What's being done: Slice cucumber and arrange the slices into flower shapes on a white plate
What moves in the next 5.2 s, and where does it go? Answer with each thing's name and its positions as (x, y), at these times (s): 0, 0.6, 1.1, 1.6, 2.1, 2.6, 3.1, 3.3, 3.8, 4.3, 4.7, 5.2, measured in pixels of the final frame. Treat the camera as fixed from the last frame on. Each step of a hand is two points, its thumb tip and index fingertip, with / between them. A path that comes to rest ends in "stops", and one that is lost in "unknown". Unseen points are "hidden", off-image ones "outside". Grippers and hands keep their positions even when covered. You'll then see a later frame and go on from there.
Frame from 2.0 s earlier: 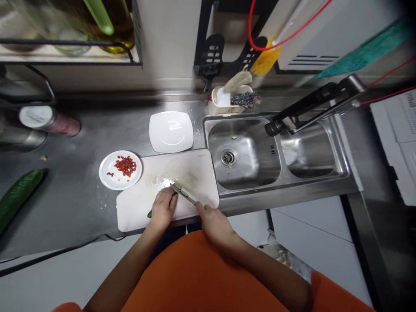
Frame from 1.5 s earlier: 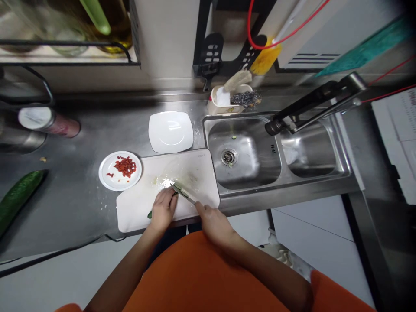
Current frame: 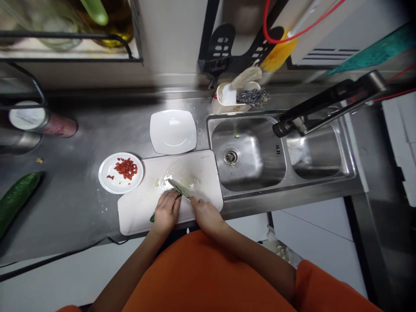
kitchen knife: (181, 189) (188, 195) (188, 197) (187, 196) (185, 192) (181, 188) (187, 186) (186, 192) (188, 198) (188, 197) (186, 194) (182, 191)
right hand: (200, 206)/(193, 203) (211, 218)/(201, 213) (212, 220)/(203, 215) (211, 219)/(202, 215) (206, 214)/(198, 211) (200, 207)/(193, 205) (206, 209)/(199, 203) (209, 216)/(200, 210) (209, 220)/(201, 216) (209, 219)/(201, 216) (208, 217)/(199, 214) (202, 210)/(194, 208)

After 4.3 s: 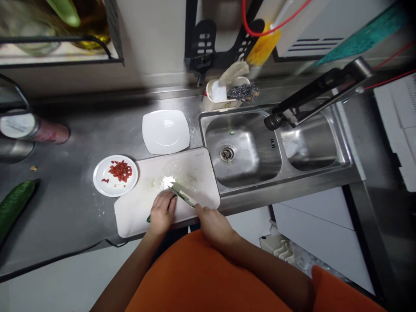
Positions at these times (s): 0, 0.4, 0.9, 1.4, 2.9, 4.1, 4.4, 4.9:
kitchen knife: (184, 195) (182, 193) (178, 189) (177, 187) (193, 196) (182, 198) stops
short cut cucumber piece: (159, 207) (160, 206) (160, 206) (160, 205) (165, 195) (157, 203) stops
left hand: (174, 199)/(176, 192) (174, 199)/(176, 192) (174, 198)/(177, 192) (174, 198)/(176, 191) (170, 183)/(171, 180) (170, 200)/(171, 192) stops
right hand: (206, 215)/(198, 214) (204, 213)/(196, 211) (198, 208)/(191, 205) (198, 205)/(189, 201) (214, 214)/(207, 208) (202, 218)/(194, 212) stops

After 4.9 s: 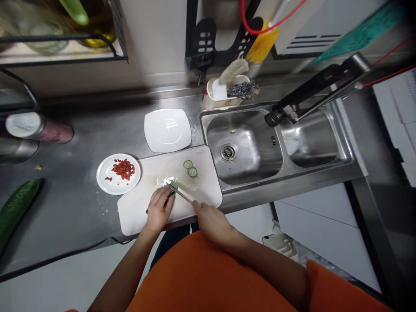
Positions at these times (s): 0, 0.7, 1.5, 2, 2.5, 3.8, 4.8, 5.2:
kitchen knife: (183, 192) (180, 189) (174, 184) (178, 186) (184, 192) (173, 184) (182, 190) (184, 192)
right hand: (204, 212)/(196, 209) (201, 209)/(193, 206) (193, 201)/(186, 199) (200, 207)/(193, 204) (204, 213)/(197, 211) (193, 202)/(187, 200) (203, 212)/(196, 209) (203, 212)/(197, 210)

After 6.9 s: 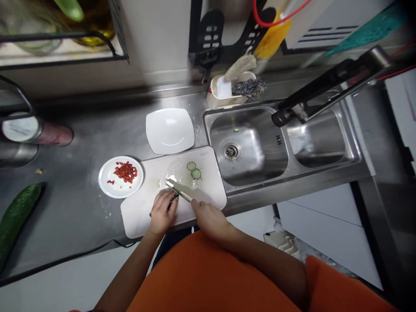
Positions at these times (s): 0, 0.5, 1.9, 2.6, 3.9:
kitchen knife: (180, 189) (174, 185) (194, 186) (201, 197) (187, 195)
short cut cucumber piece: (164, 204) (163, 203) (133, 218) stops
round cucumber slice: hidden (181, 188) (198, 195) (182, 172) (173, 185)
left hand: (175, 199)/(177, 193) (175, 199)/(177, 192) (193, 202)/(195, 193) (178, 174)/(180, 172) (173, 189)/(170, 182)
right hand: (202, 210)/(195, 208) (195, 204)/(189, 201) (213, 198)/(207, 191) (220, 212)/(215, 208) (205, 211)/(197, 202)

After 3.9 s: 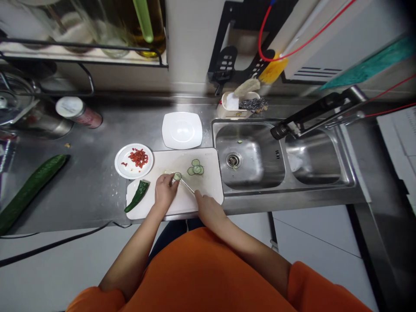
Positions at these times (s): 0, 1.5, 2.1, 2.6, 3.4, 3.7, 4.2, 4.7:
kitchen knife: (188, 186) (195, 192) (198, 195) (199, 194) (191, 188) (190, 187) (190, 188) (193, 191)
round cucumber slice: (177, 177) (163, 172) stops
round cucumber slice: (191, 171) (191, 171) (190, 171) (190, 173) (180, 178) stops
left hand: (177, 180)/(175, 174) (158, 173)/(158, 173) (189, 174)/(191, 167) (188, 174)/(190, 173) (178, 183)/(177, 176) stops
right hand: (203, 202)/(196, 194) (215, 214)/(205, 205) (218, 214)/(208, 206) (219, 214)/(209, 207) (207, 206)/(200, 199) (205, 204)/(199, 198) (205, 204)/(199, 198) (210, 211)/(202, 205)

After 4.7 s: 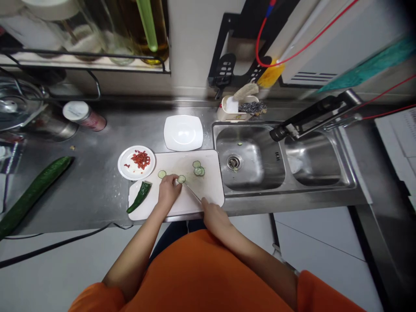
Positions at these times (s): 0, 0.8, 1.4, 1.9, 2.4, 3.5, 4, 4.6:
round cucumber slice: (181, 179) (163, 174) (162, 174) (162, 174) (162, 174) (162, 174) (162, 174) hidden
round cucumber slice: (198, 172) (198, 172) (198, 172) (185, 174) (182, 178) (182, 178) (183, 178) (170, 176)
left hand: (179, 183)/(179, 178) (159, 174)/(160, 173) (196, 172)/(195, 171) (184, 172)/(186, 170) (180, 180)/(179, 174) (180, 181)/(179, 177) (180, 182)/(179, 178) (168, 177)/(167, 178)
right hand: (211, 211)/(203, 205) (215, 214)/(205, 207) (215, 214)/(206, 207) (217, 214)/(208, 207) (217, 210)/(209, 200) (207, 204)/(200, 198) (207, 207)/(200, 199) (215, 215)/(206, 206)

